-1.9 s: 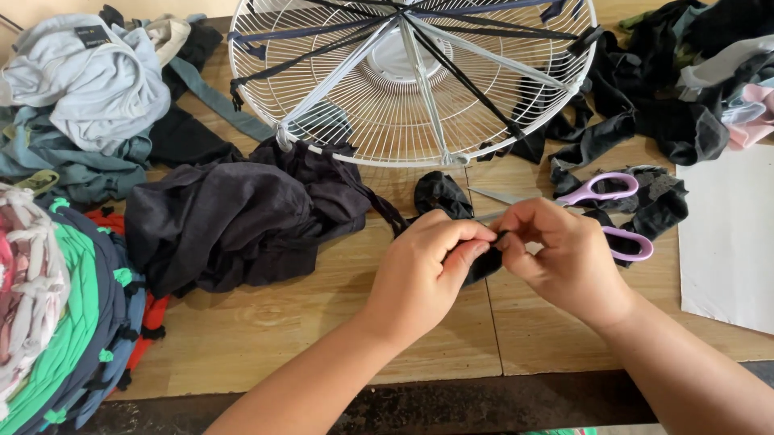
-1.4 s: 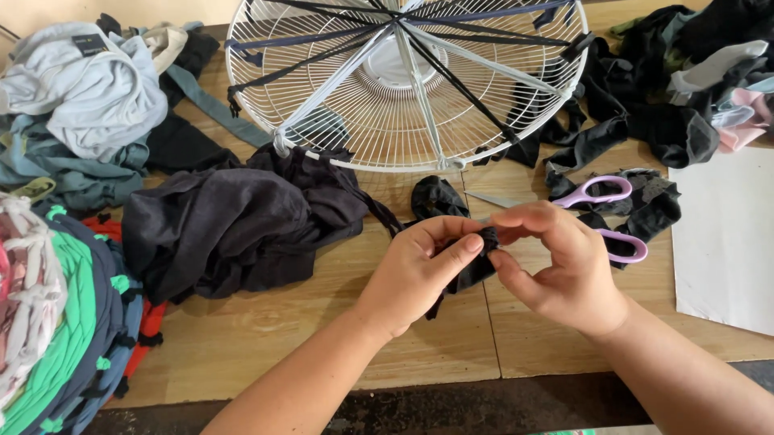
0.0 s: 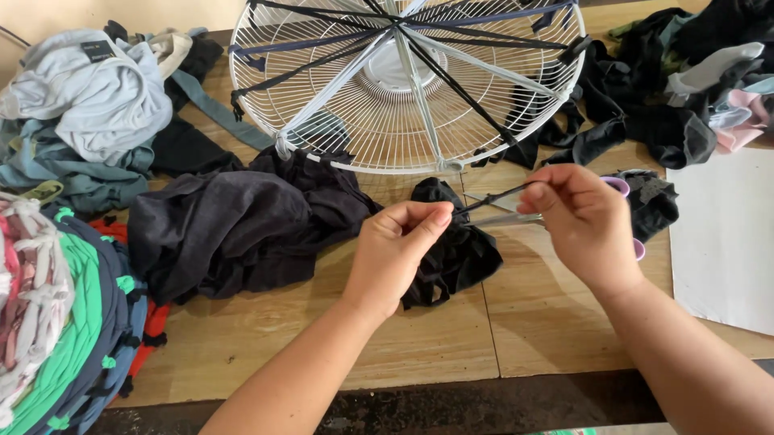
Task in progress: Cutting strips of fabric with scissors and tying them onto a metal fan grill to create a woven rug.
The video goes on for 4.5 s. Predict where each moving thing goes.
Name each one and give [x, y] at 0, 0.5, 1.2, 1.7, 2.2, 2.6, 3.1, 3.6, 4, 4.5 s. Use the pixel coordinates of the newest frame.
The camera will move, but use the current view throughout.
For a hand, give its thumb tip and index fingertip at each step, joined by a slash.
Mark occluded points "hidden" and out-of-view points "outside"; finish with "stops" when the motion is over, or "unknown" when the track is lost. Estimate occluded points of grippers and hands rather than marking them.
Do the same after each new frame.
white wire fan grill: [405, 65] [405, 65] [405, 65] [421, 63] [447, 57] [435, 46] [426, 62] stops
long dark fabric strip: [490, 199] [424, 202] [416, 219] [368, 149] [313, 142] [470, 168] [400, 224] [396, 250] [411, 360] [413, 366]
crumpled black fabric scrap: [455, 251] [455, 251] [455, 251] [455, 251] [455, 251] [455, 251] [455, 251] [455, 251] [494, 295] [642, 196]
left hand: [445, 213]/[450, 214] [423, 180]/[441, 178] [419, 190]/[416, 175] [368, 82]/[340, 23] outside [463, 94]/[450, 79] [477, 286]/[474, 292] [481, 372]/[469, 364] [419, 246]/[420, 253] [439, 264]/[448, 270]
right hand: [532, 191]/[528, 187] [550, 273]/[552, 237] [479, 178]/[464, 181] [506, 183]/[481, 176] [554, 269]/[541, 259] [545, 158]/[531, 143] [478, 307]/[423, 243] [409, 292]/[384, 273] [497, 290]/[473, 267] [503, 238]/[467, 200]

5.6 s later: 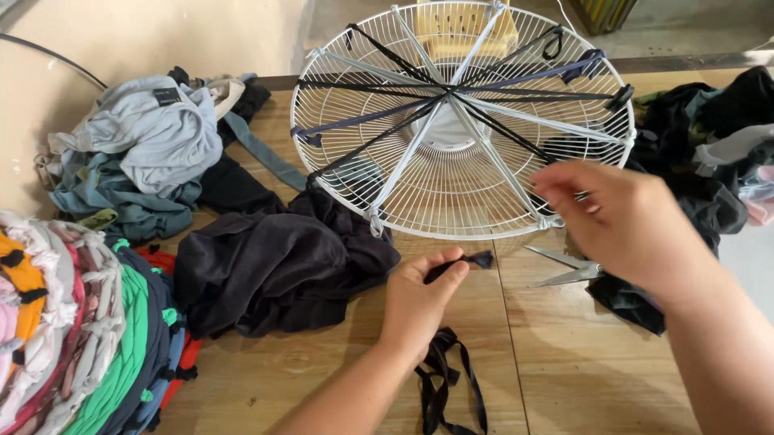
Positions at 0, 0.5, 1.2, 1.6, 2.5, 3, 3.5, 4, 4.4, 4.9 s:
long dark fabric strip: [445, 362] [452, 364] [464, 359] [468, 339] [446, 348] [429, 341] [434, 343] [437, 344] [442, 349] [444, 349]
left hand: [466, 268]/[462, 257] [445, 252]/[445, 254] [435, 249]/[440, 256] [461, 261]/[477, 269] [467, 249]/[479, 256] [461, 259]/[466, 261] [458, 251]/[459, 256] [468, 261]/[457, 252] [458, 256]/[456, 239] [476, 256]/[490, 246]
right hand: [548, 193]/[539, 176] [494, 228]/[476, 218] [463, 236]/[452, 217] [481, 190]/[474, 190] [475, 228]/[453, 203] [467, 268]/[452, 250] [477, 264]/[462, 253] [477, 260]/[472, 256] [488, 252]/[478, 246] [492, 246]/[477, 234]

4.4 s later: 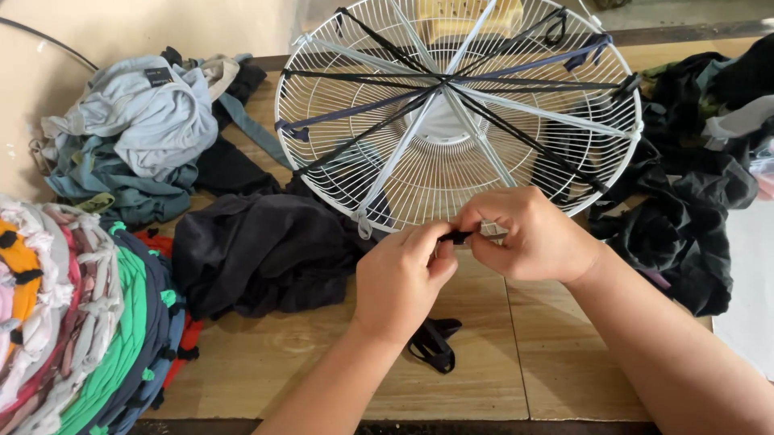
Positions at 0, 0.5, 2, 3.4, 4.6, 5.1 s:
white wire fan grill: [450, 114] [450, 114] [486, 118] [461, 131] [461, 136] [474, 143]
long dark fabric strip: [433, 338] [435, 338] [513, 154] [550, 140] [464, 133] [448, 148]
pale blue fabric strip: [481, 143] [481, 143] [481, 143] [481, 143] [440, 170] [477, 195]
left hand: [449, 244]/[446, 228] [467, 245]/[481, 233] [422, 129]/[444, 158] [375, 241]/[376, 249] [420, 205]/[432, 179] [469, 301]/[466, 247]
right hand: [479, 239]/[469, 234] [483, 233]/[467, 222] [485, 271]/[462, 222] [508, 277]/[503, 261] [477, 183]/[461, 191] [486, 276]/[502, 289]

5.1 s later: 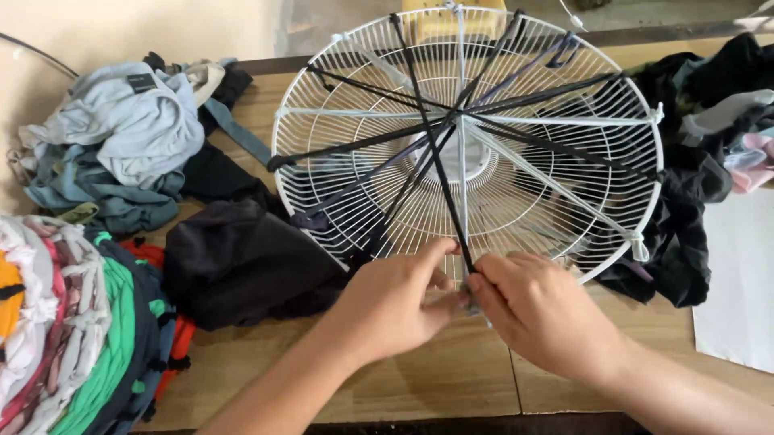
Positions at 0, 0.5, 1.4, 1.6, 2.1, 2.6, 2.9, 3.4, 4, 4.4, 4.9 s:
long dark fabric strip: [433, 151] [477, 127] [488, 143] [486, 139] [495, 127] [492, 146] [489, 149] [496, 156] stops
pale blue fabric strip: [463, 199] [440, 201] [474, 168] [474, 168] [474, 168] [470, 189] [467, 186] [468, 192] stops
left hand: [458, 306]/[453, 250] [410, 294]/[414, 274] [506, 234]/[509, 238] [501, 233]/[505, 235] [478, 230]/[476, 236] [476, 293]/[471, 283] [473, 292]/[461, 289] [462, 302]/[455, 301] [467, 304]/[466, 284] [458, 290]/[454, 286] [461, 295]/[455, 276]
right hand: [475, 280]/[491, 292] [542, 251]/[563, 264] [499, 297]/[520, 304] [543, 309]/[529, 295] [513, 282]/[518, 262] [499, 290]/[499, 274] [501, 288]/[495, 272] [491, 300]/[485, 287] [491, 292]/[493, 278] [502, 272]/[502, 265] [478, 304]/[479, 290]

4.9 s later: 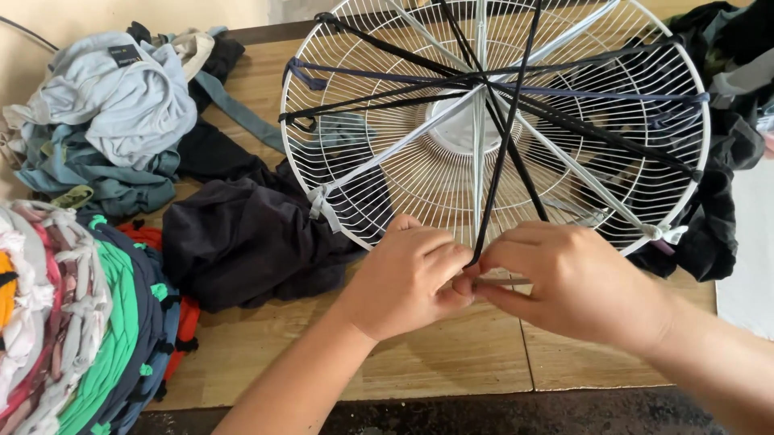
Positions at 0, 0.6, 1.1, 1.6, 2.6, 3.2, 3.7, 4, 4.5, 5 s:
pale blue fabric strip: [478, 175] [473, 175] [479, 174] [488, 175] [482, 180] [485, 174] [490, 172] [487, 175] [476, 175] [532, 128]
left hand: [467, 285]/[461, 266] [470, 297]/[456, 287] [469, 279]/[468, 273] [460, 291]/[458, 286] [476, 307]/[466, 303] [482, 306]/[476, 287] [480, 299]/[471, 289] [478, 295]/[474, 282] [484, 290]/[474, 283] [502, 289]/[482, 278]
right hand: [486, 296]/[487, 280] [492, 289]/[493, 278] [487, 283]/[496, 275] [500, 288]/[503, 273] [496, 290]/[499, 278] [500, 293]/[500, 279] [506, 269]/[511, 251] [501, 295]/[490, 284] [546, 204]/[547, 197] [563, 165]/[547, 146]

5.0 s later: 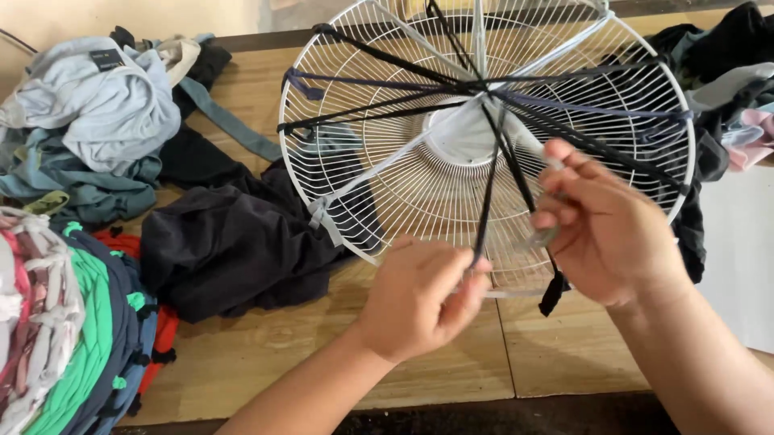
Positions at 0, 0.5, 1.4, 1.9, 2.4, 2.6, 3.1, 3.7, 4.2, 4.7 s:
white wire fan grill: [476, 133] [491, 139] [474, 131] [469, 129] stops
pale blue fabric strip: [530, 143] [494, 192] [479, 178] [474, 174] [483, 179] [481, 178] [470, 181] stops
left hand: [498, 297]/[480, 286] [491, 290]/[477, 302] [495, 292]/[480, 274] [503, 297]/[530, 248] [520, 276]/[531, 243] [511, 270]/[523, 256] [500, 305]/[514, 281] [483, 296]/[494, 274] [483, 309]/[499, 277] [470, 291]/[504, 269]
right hand: [559, 179]/[544, 160] [503, 238]/[467, 248] [509, 311]/[499, 331] [503, 306]/[502, 327] [512, 310]/[505, 331] [513, 310]/[504, 331] [502, 310]/[494, 315] [502, 307]/[460, 283] [498, 315]/[485, 324] [494, 329]/[500, 317]

